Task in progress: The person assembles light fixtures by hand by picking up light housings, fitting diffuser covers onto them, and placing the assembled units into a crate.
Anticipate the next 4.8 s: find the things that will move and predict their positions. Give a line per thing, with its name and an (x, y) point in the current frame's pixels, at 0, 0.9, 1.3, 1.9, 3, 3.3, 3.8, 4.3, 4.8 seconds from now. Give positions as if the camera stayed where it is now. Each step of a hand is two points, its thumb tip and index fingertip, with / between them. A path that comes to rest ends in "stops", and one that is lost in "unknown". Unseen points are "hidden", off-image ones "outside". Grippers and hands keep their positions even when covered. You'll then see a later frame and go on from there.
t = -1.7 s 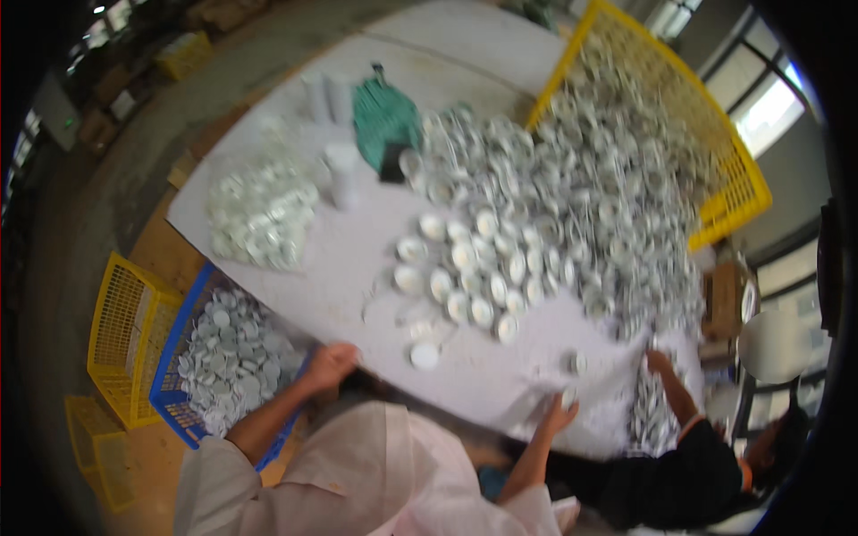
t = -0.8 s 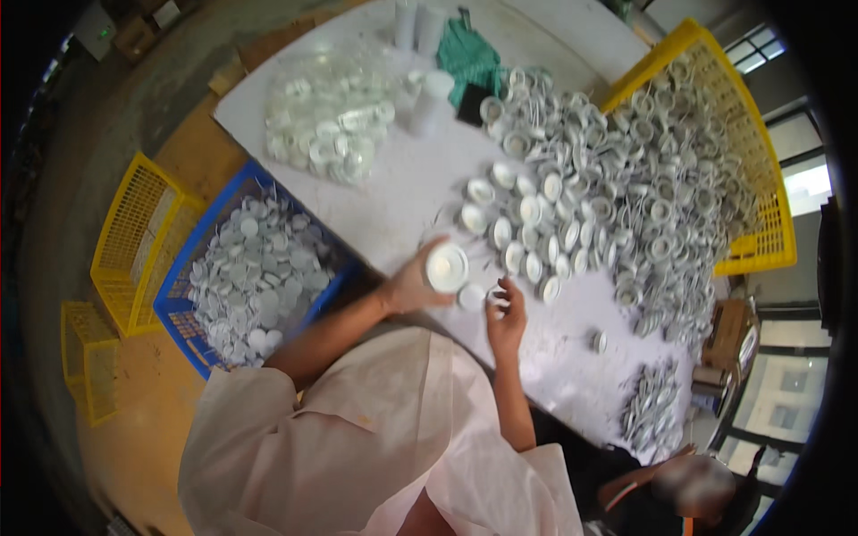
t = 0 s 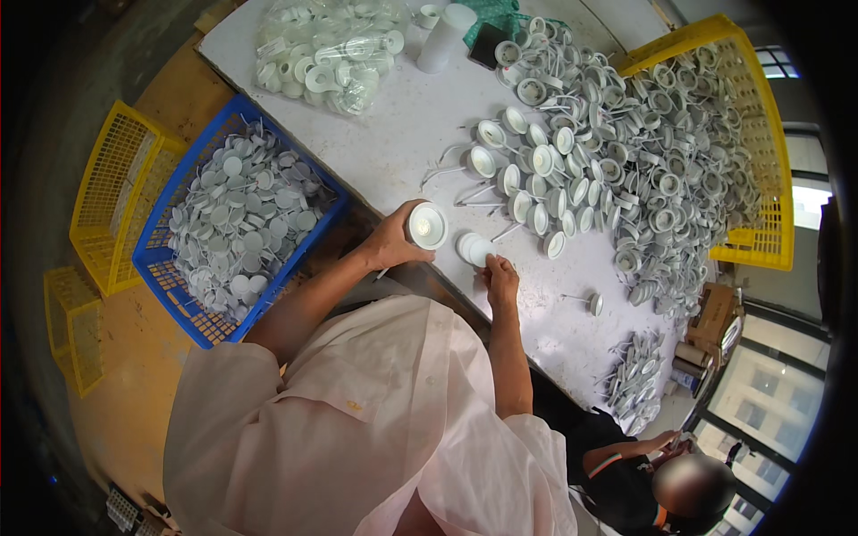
round white light housing with wire: (426, 225) (457, 233) (459, 233) (336, 185) hidden hidden hidden hidden hidden
round white diffuser cover: (479, 251) (459, 232) (460, 232) (335, 184) hidden hidden hidden hidden hidden
round white light housing with wire: (595, 304) (595, 304) (595, 304) (595, 304) (598, 310) (597, 287) (461, 210) (423, 208) (466, 221)
left hand: (432, 256)/(430, 207) (461, 253)/(465, 217) (455, 237)/(465, 212) (343, 191)/(330, 170) (337, 230)/(338, 221) (443, 275)/(449, 250) (452, 236)/(454, 189) (422, 234)/(419, 194) (456, 248)/(465, 201)
right hand: (490, 257)/(489, 260) (462, 264)/(461, 247) (464, 275)/(458, 242) (490, 256)/(495, 235) (588, 300)/(602, 318) (578, 283)/(607, 290) (484, 245)/(507, 232) (494, 255)/(492, 260) (496, 250)/(491, 251)

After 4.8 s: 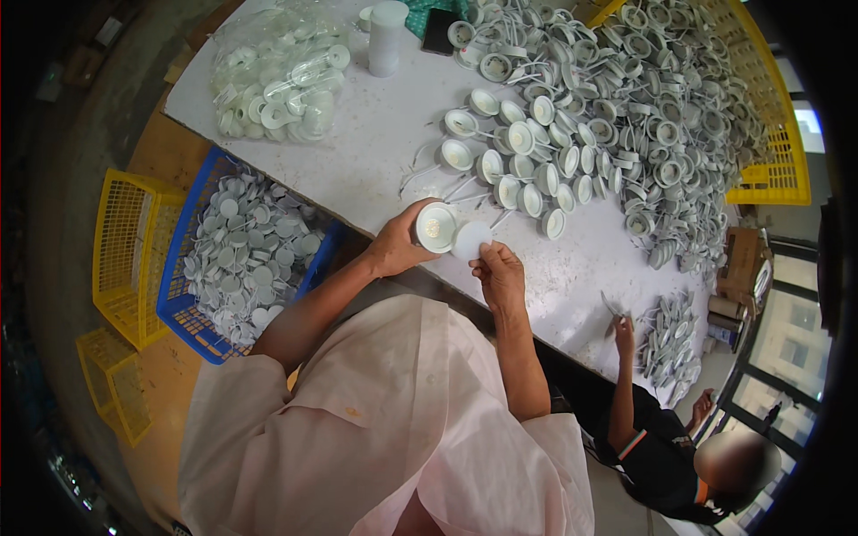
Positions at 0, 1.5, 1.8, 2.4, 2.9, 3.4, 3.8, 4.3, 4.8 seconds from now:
round white light housing with wire: (436, 228) (293, 240) hidden hidden hidden hidden hidden hidden hidden
round white diffuser cover: (472, 241) (287, 239) hidden hidden hidden hidden hidden hidden hidden
round white light housing with wire: hidden (603, 302) (607, 302) (557, 229) (414, 243) (402, 237) (419, 238) (442, 238) (440, 240)
round white diffuser cover: (464, 243) (464, 243) (464, 243) (464, 243) (464, 243) (475, 238) (481, 239) (450, 245) (440, 240)
left hand: (439, 253)/(440, 202) (287, 233)/(282, 227) (261, 286)/(254, 278) (250, 250)/(243, 242) (413, 268)/(413, 220) (407, 262)/(396, 217) (420, 264)/(414, 217) (443, 272)/(444, 217) (439, 249)/(441, 215)
right hand: (484, 245)/(479, 247) (597, 286)/(607, 294) (605, 290)/(621, 302) (540, 234)/(571, 216) (402, 262)/(435, 217) (479, 237)/(488, 241) (492, 243)/(486, 243) (470, 265)/(464, 245) (450, 266)/(447, 244)

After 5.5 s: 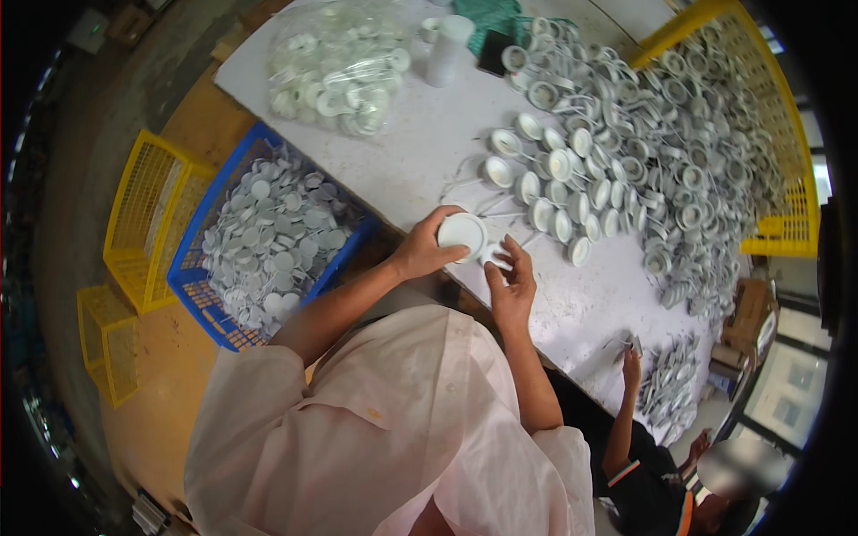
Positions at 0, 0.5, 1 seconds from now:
round white light housing with wire: (461, 237) (336, 235) hidden
round white diffuser cover: (461, 236) (337, 235) hidden
left hand: (463, 248)/(464, 214) (334, 236)/(323, 226) (242, 266)/(240, 263)
right hand: (491, 268)/(507, 244) (446, 251)/(451, 241) (533, 269)/(537, 266)

